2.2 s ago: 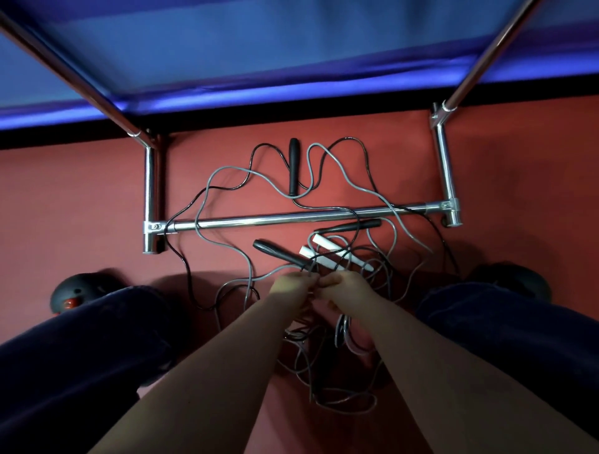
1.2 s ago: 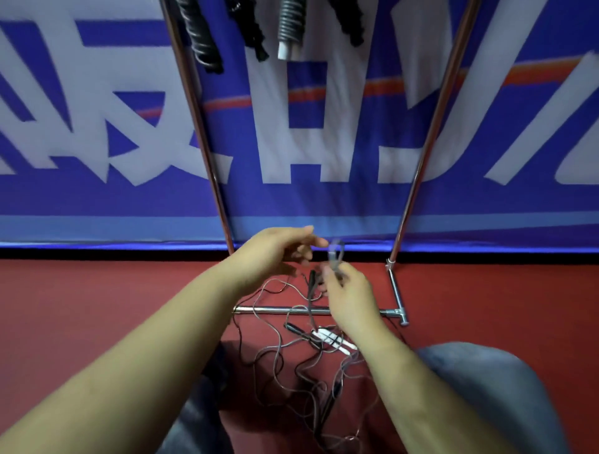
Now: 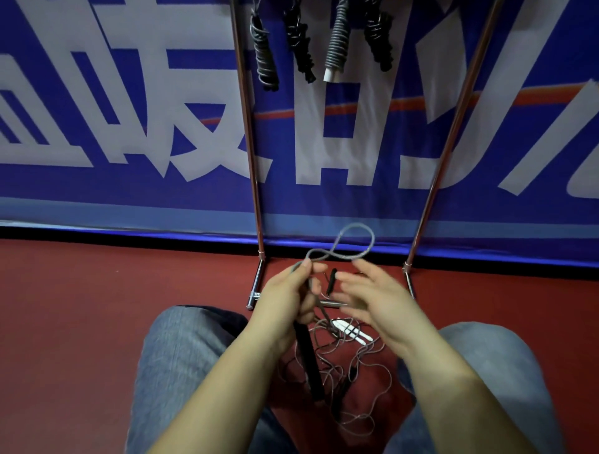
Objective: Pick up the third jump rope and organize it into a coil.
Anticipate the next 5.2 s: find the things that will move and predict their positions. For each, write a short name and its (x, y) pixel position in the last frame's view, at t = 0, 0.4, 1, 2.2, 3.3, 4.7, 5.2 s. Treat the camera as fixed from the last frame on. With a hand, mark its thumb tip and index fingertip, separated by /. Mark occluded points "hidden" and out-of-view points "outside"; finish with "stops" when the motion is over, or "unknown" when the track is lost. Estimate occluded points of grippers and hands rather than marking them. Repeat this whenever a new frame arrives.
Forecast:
gray jump rope with black handles: (307, 304) (289, 304) (311, 304) (314, 309) (315, 317) (319, 335) (330, 297)
left hand: (310, 259)/(328, 267) (271, 240)/(286, 240) (317, 294)/(329, 302) (320, 297)/(327, 309) (327, 309)/(333, 323) (323, 311)/(331, 315) (328, 278)/(335, 274)
right hand: (340, 283)/(345, 254) (325, 305)/(324, 311) (373, 250)/(366, 251) (365, 257)/(354, 261) (364, 264)/(352, 272) (339, 336)/(334, 327) (349, 286)/(341, 292)

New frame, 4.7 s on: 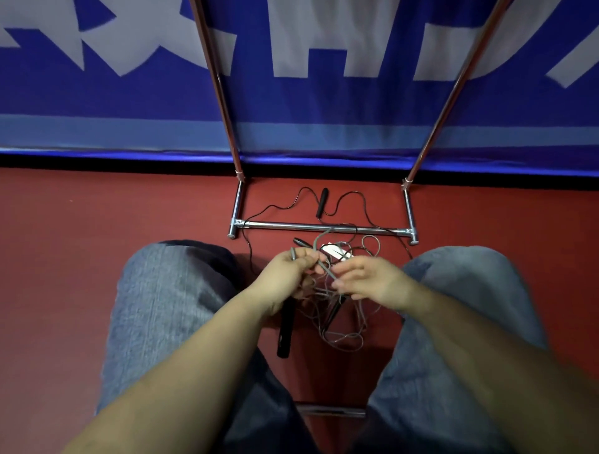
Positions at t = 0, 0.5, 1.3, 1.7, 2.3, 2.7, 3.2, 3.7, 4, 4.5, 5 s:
gray jump rope with black handles: (311, 286) (323, 234) (307, 188) (313, 180) (315, 187) (324, 186) (319, 184) (327, 183) (320, 187) stops
left hand: (315, 257)/(325, 263) (321, 210)/(329, 204) (307, 152)/(314, 155) (321, 162)/(323, 173) (317, 157)/(323, 159) (336, 174)/(336, 181) (317, 157)/(324, 161) (333, 181)/(333, 187) (322, 164)/(327, 168) (328, 168)/(334, 171) (325, 162)/(329, 168)
right hand: (335, 284)/(329, 273) (347, 219)/(337, 226) (320, 194)/(319, 197) (341, 156)/(339, 154) (330, 184)/(327, 185) (351, 160)/(346, 160) (327, 178)/(325, 182) (351, 157)/(350, 156) (330, 185)/(327, 182) (335, 172)/(334, 174) (330, 182)/(328, 172)

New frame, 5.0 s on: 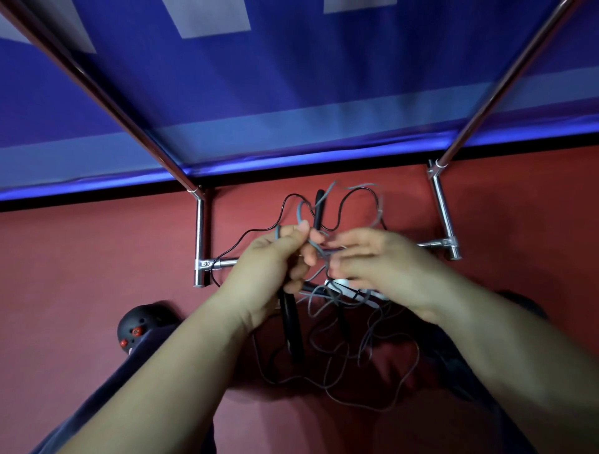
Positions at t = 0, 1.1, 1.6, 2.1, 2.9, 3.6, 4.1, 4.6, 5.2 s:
gray jump rope with black handles: (304, 276) (305, 269) (319, 262) (304, 262) (317, 255) (302, 266) (323, 274) (324, 302) (327, 267)
left hand: (311, 224)/(321, 243) (303, 214)/(317, 238) (335, 250)/(348, 249) (308, 218)/(322, 236) (326, 245)/(332, 258) (298, 210)/(320, 213) (326, 234)/(347, 252) (346, 231)/(331, 272) (343, 283)/(354, 295)
right hand: (326, 264)/(320, 243) (322, 259)/(319, 238) (342, 226)/(333, 234) (319, 256)/(313, 235) (349, 215)/(346, 222) (320, 265)/(323, 274) (325, 238)/(323, 242) (338, 218)/(322, 211) (378, 171)/(368, 210)

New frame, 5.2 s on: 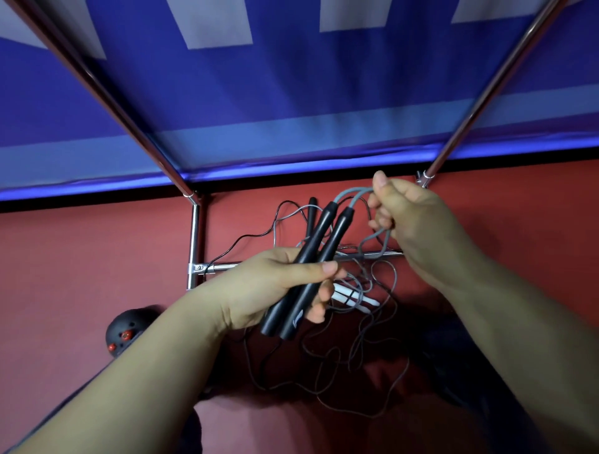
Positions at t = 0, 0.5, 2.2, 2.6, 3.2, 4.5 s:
gray jump rope with black handles: (320, 257) (334, 241) hidden (329, 250) (350, 230) hidden
right hand: (368, 171)/(358, 206) (397, 164)/(388, 194) unknown

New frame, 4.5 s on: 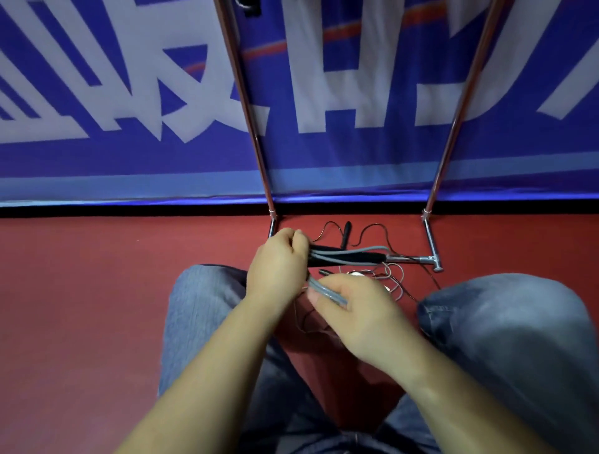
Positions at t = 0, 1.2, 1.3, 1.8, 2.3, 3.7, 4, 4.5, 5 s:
gray jump rope with black handles: (323, 257) (305, 266) (307, 275) (339, 322) (322, 265) (328, 271) (301, 266) (327, 307) (330, 286)
left hand: (299, 228)/(307, 246) (274, 249)/(294, 264) (274, 248)/(286, 273) (321, 269)/(346, 280) (293, 247)/(316, 257) (292, 237)/(309, 259) (267, 231)/(277, 252) (315, 257)/(319, 280) (296, 251)/(307, 273)
right hand: (308, 289)/(318, 307) (293, 295)/(295, 326) (290, 300)/(309, 326) (327, 287)/(344, 315) (317, 277)/(318, 311) (325, 274)/(320, 302) (299, 295)/(294, 314) (328, 283)/(356, 307) (323, 261)/(333, 304)

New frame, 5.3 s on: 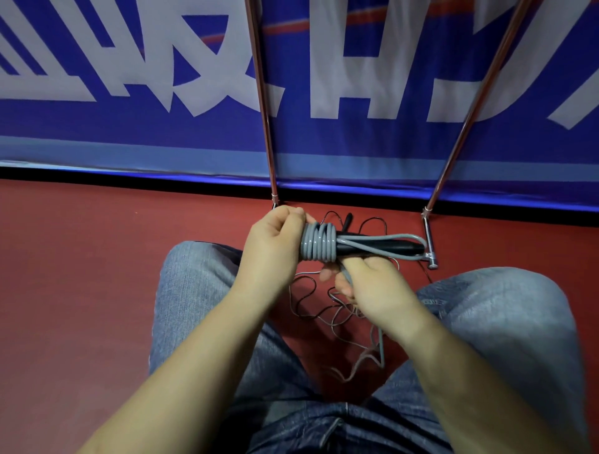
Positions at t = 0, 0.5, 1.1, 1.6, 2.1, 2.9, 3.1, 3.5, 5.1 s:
gray jump rope with black handles: (335, 243) (322, 255) (332, 284) (331, 244) (321, 263) (331, 250) (315, 242) (318, 252) (332, 255)
left hand: (299, 207)/(312, 231) (303, 215)/(303, 239) (317, 228)/(327, 255) (291, 203)/(306, 226) (300, 219)/(297, 242) (293, 210)/(305, 232) (274, 207)/(288, 228) (292, 209)/(295, 231) (295, 208)/(304, 230)
right hand: (337, 254)/(324, 292) (326, 266)/(335, 270) (339, 264)/(336, 306) (338, 259)/(322, 274) (330, 260)/(334, 261) (342, 252)/(340, 273) (323, 264)/(308, 285) (332, 250)/(339, 261) (345, 231)/(340, 268)

